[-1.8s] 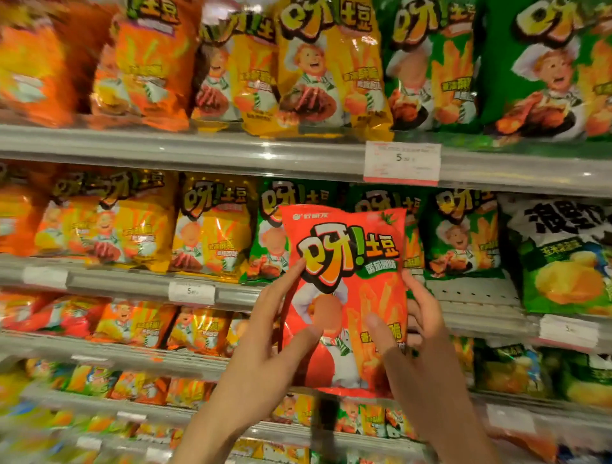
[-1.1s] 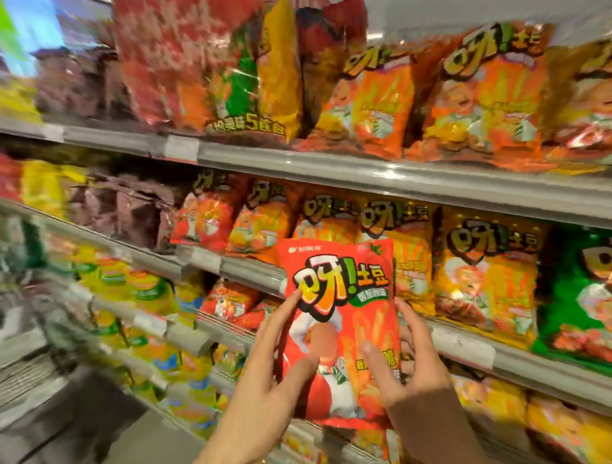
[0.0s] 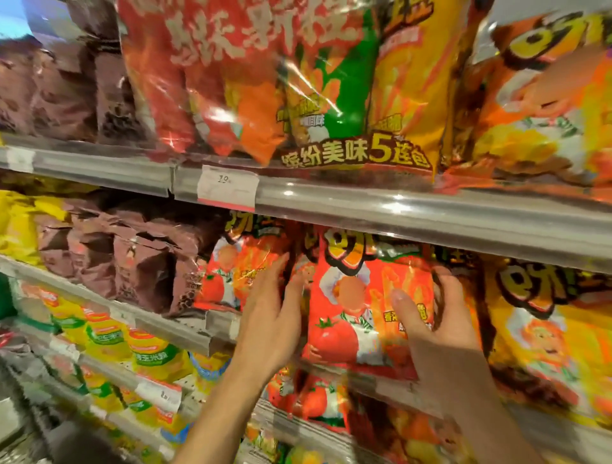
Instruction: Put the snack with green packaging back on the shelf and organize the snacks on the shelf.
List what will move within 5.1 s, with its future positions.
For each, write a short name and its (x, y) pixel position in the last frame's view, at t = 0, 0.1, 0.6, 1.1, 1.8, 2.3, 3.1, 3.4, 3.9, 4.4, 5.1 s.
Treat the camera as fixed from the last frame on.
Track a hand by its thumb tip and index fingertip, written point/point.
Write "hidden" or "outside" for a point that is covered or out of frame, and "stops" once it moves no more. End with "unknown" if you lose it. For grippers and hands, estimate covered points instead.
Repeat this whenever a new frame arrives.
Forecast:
red tomato potato-stick bag: (371, 301) (387, 302) (429, 311) (439, 315) (460, 324) (461, 323) (449, 318) (399, 292) (350, 270) (345, 270) (353, 269)
orange potato-stick bag: (306, 268) (306, 268) (340, 282) (347, 282) (351, 284) (346, 290) (294, 294) (254, 285) (238, 282) (246, 286) (258, 303)
left hand: (300, 273)/(291, 253) (305, 275)/(289, 250) (327, 268)/(304, 256) (327, 258)/(313, 236) (323, 251)/(311, 230) (317, 268)/(306, 240) (253, 288)/(243, 254) (205, 289)/(190, 255) (187, 291)/(172, 259) (198, 294)/(183, 263) (214, 305)/(201, 273)
right hand: (392, 292)/(416, 264) (406, 287)/(430, 266) (447, 293)/(482, 269) (467, 293)/(506, 268) (481, 296)/(496, 283) (488, 324)/(517, 290) (476, 343)/(516, 314) (406, 308)/(455, 282) (345, 279)/(377, 260) (318, 284)/(343, 255) (326, 297)/(346, 257)

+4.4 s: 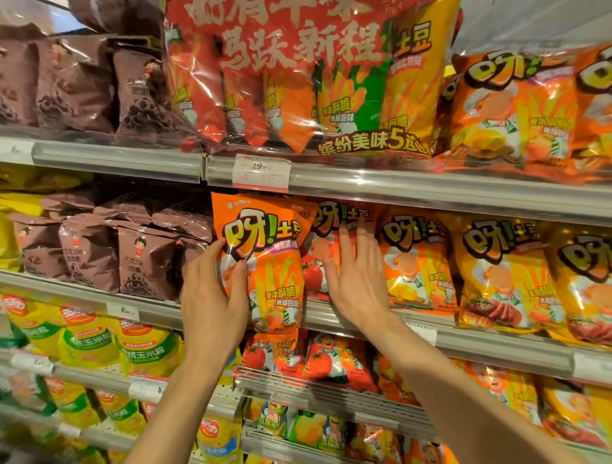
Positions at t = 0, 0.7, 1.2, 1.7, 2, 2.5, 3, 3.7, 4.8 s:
red tomato potato-stick bag: (333, 254) (343, 251) (313, 252) stops
orange potato-stick bag: (265, 263) (279, 277) (383, 281) (429, 281) (427, 279) (422, 279) (459, 282) (501, 275) (500, 276)
yellow steak potato-stick bag: (505, 275) (505, 275) (505, 275) (495, 276) (493, 276) (508, 278) (595, 307) outside outside
left hand: (241, 264)/(222, 240) (257, 272)/(240, 248) (370, 274)/(353, 249) (424, 270)/(402, 248) (423, 265)/(401, 242) (416, 263)/(395, 240) (458, 267)/(432, 244) (498, 258)/(471, 245) (566, 286)/(526, 239)
right hand: (331, 255)/(347, 232) (346, 260)/(356, 230) (470, 269)/(470, 253) (524, 256)/(546, 265) (514, 253)/(539, 258) (535, 243)/(561, 244) outside outside outside

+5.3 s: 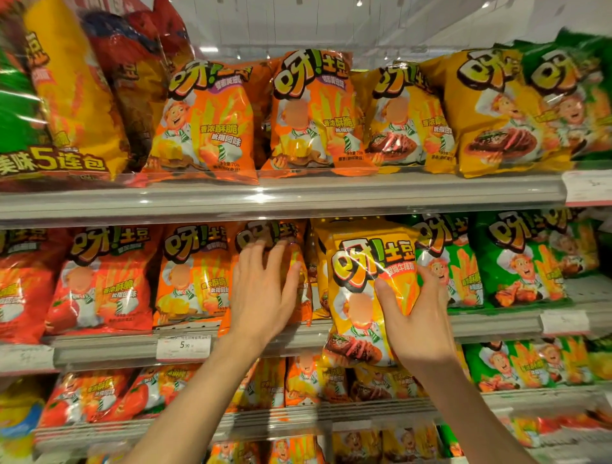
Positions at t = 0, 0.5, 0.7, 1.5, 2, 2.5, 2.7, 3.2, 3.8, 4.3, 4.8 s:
orange potato-stick bag: (270, 276) (252, 274) stops
yellow steak potato-stick bag: (371, 292) (357, 309) (355, 318) (383, 296) (367, 293) (353, 291) (352, 292) (373, 290) (420, 269) stops
green potato-stick bag: (449, 260) (449, 260) (449, 260) (449, 260) (445, 262) (437, 262) (445, 264) (501, 277) (572, 276) (579, 274) (583, 274)
left hand: (294, 262)/(282, 243) (360, 331)/(323, 270) (351, 335)/(316, 273) (420, 312)/(374, 263) (401, 308)/(368, 260) (390, 301)/(342, 257) (385, 304)/(340, 257) (406, 301)/(362, 253) (453, 259)/(407, 228) (448, 260)/(427, 234) (483, 278)/(453, 240)
right hand: (380, 278)/(418, 260) (374, 305)/(395, 283) (369, 314)/(393, 292) (463, 256)/(470, 230) (427, 254)/(459, 234) (427, 242)/(455, 228) (432, 248)/(464, 225) (488, 268)/(530, 218) (563, 277)/(611, 232) (572, 277)/(611, 232) (573, 278)/outside

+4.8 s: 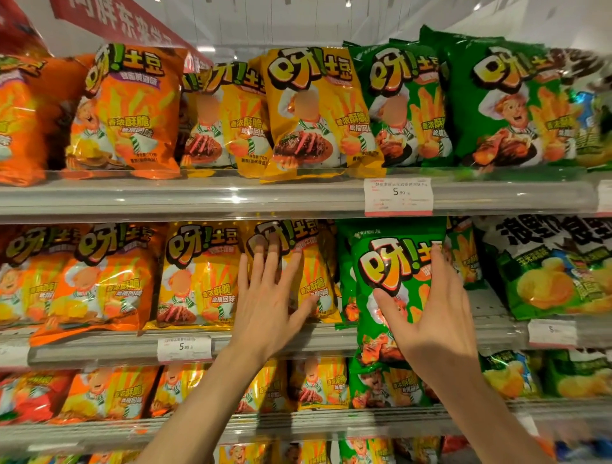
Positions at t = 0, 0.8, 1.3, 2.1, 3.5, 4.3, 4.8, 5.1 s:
yellow steak potato-stick bag: (292, 275) (276, 276) stops
green potato-stick bag: (397, 290) (483, 285) (463, 272) (457, 271) (422, 273) stops
green potato-stick bag: (346, 273) (410, 263) (402, 264) (392, 266) (380, 272) stops
green and white frog chip bag: (535, 268) (535, 268) (535, 268) (535, 268) (501, 271) (502, 272) (509, 273) (509, 273)
green and white frog chip bag: (591, 263) (591, 263) (591, 263) (591, 263) (585, 268) (585, 270) (587, 268) (579, 271)
left hand: (315, 291)/(296, 249) (430, 292)/(413, 252) (420, 296)/(406, 258) (412, 286)/(400, 247) (580, 290)/(571, 259) (576, 276)/(548, 244) (591, 277)/(563, 244) (590, 284)/(557, 250)
right hand: (379, 294)/(434, 245) (479, 277)/(533, 237) (463, 251)/(512, 220) (447, 265)/(478, 230) (604, 276)/(590, 249) (588, 283)/(575, 249) outside/(592, 240) (611, 269)/(611, 235)

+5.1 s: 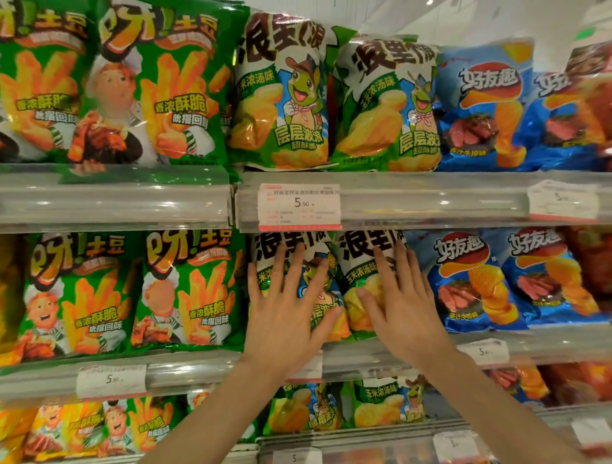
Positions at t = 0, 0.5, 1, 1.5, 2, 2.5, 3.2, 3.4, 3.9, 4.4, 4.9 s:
green and white frog chip bag: (378, 284) (376, 282) (378, 281) (377, 280) (373, 273) (389, 280) stops
blue steak chip bag: (547, 275) (547, 275) (547, 275) (547, 275) (547, 275) (555, 274) (542, 275) (521, 278) (512, 280) (511, 281) (507, 281)
left hand: (335, 306)/(319, 264) (333, 303)/(312, 262) (375, 310)/(362, 267) (378, 315)/(363, 270) (448, 317)/(432, 279) (471, 317)/(468, 257) (502, 303)/(469, 260) (529, 304)/(499, 264) (550, 306)/(513, 262) (563, 305)/(532, 243) (561, 312)/(538, 246)
right hand: (360, 288)/(379, 246) (353, 293)/(380, 249) (398, 291)/(404, 254) (399, 298)/(405, 257) (486, 298)/(482, 269) (497, 309)/(490, 261) (526, 290)/(518, 250) (558, 282)/(555, 246) (566, 285)/(550, 251) (564, 266)/(546, 236) (569, 282)/(562, 247)

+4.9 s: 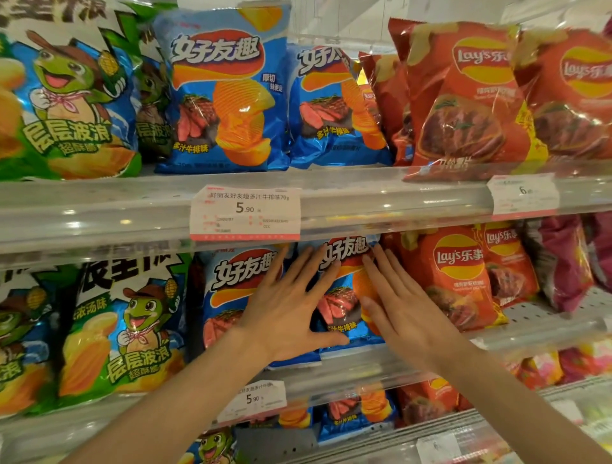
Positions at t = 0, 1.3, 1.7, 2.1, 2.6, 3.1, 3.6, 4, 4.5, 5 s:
blue steak chip bag: (346, 292) (359, 267) (359, 267) hidden hidden hidden hidden hidden hidden hidden
left hand: (349, 337)/(338, 256) outside/(110, 407) unknown
right hand: (364, 298)/(367, 255) outside/(252, 383) outside unknown

